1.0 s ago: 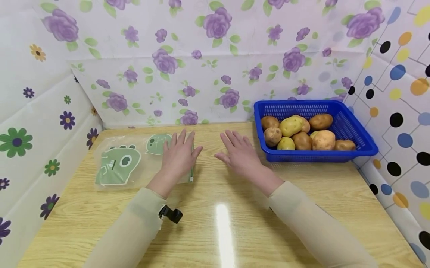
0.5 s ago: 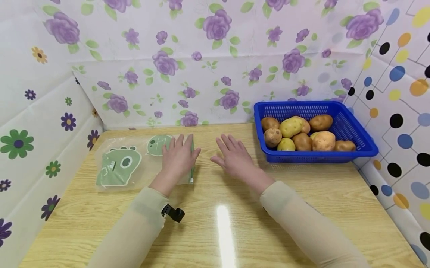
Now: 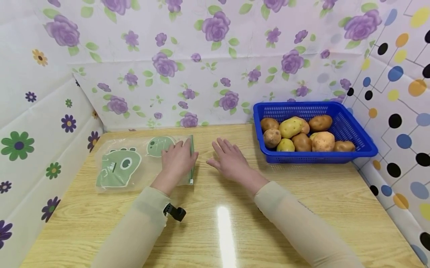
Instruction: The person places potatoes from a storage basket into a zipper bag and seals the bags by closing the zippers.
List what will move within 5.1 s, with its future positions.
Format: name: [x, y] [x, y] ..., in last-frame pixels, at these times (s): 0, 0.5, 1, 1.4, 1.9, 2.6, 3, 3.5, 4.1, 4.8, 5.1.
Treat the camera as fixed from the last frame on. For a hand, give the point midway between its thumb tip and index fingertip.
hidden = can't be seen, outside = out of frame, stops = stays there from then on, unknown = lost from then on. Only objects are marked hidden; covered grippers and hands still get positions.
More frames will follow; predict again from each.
clear zipper bag with green dinosaur print: [145, 163] [145, 163] [145, 163] [145, 162] [153, 158] [172, 150] [180, 145] stops
left hand: [192, 145] [189, 146] [189, 148] [184, 145] [186, 137] [201, 127] [210, 123] [201, 126] [197, 121] stops

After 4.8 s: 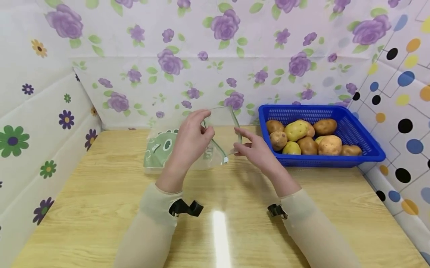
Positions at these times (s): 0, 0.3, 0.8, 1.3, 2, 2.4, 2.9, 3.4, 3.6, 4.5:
light brown potato: [278, 140] [278, 140] [278, 140] [277, 139] [278, 139] [279, 139] [282, 128] [272, 120] [266, 120] [230, 134]
right hand: [230, 135] [238, 128] [267, 128] [271, 135] [273, 137] [276, 135] [282, 124] [274, 117] [268, 117] [234, 123]

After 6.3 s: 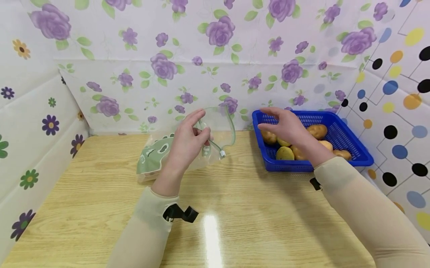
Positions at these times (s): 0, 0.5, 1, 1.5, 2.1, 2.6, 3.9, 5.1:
dark brown potato: [269, 136] [269, 136] [269, 136] [268, 132] [267, 132] [268, 129] [262, 117] [223, 132]
right hand: [256, 118] [265, 125] [264, 130] [264, 131] [263, 132] [263, 127] [256, 116] [222, 128]

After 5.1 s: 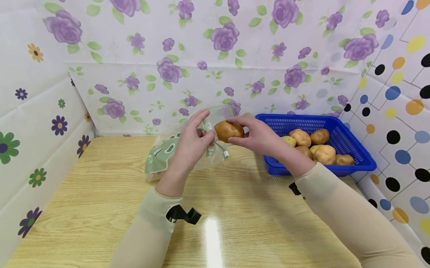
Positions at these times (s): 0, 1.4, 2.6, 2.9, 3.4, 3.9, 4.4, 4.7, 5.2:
right hand: [225, 131] [255, 123] [280, 131] [279, 135] [277, 139] [277, 140] [277, 140] stops

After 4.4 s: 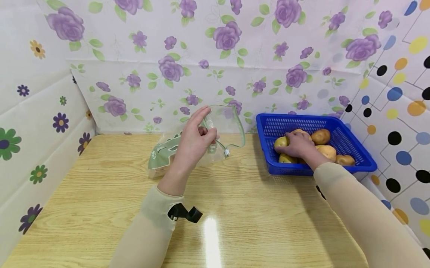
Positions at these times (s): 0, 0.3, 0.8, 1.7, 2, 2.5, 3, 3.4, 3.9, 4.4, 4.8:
large yellow potato: [283, 144] [283, 144] [281, 144] [283, 136] [284, 132] [280, 129] [274, 125] [260, 122] [243, 127] [236, 132] [228, 140]
right hand: [278, 140] [276, 140] [275, 141] [277, 133] [278, 130] [275, 126] [270, 122] [256, 120] [239, 124] [233, 129] [232, 130]

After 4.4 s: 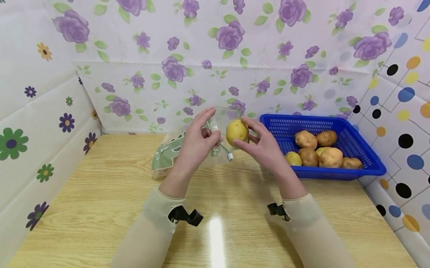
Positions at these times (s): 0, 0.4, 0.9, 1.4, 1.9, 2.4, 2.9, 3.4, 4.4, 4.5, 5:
large yellow potato: [237, 133] [230, 141] hidden hidden hidden hidden hidden hidden hidden hidden hidden
right hand: [235, 130] [234, 131] [234, 132] [245, 129] [266, 130] [277, 137] [284, 141] [284, 148] [284, 156] stops

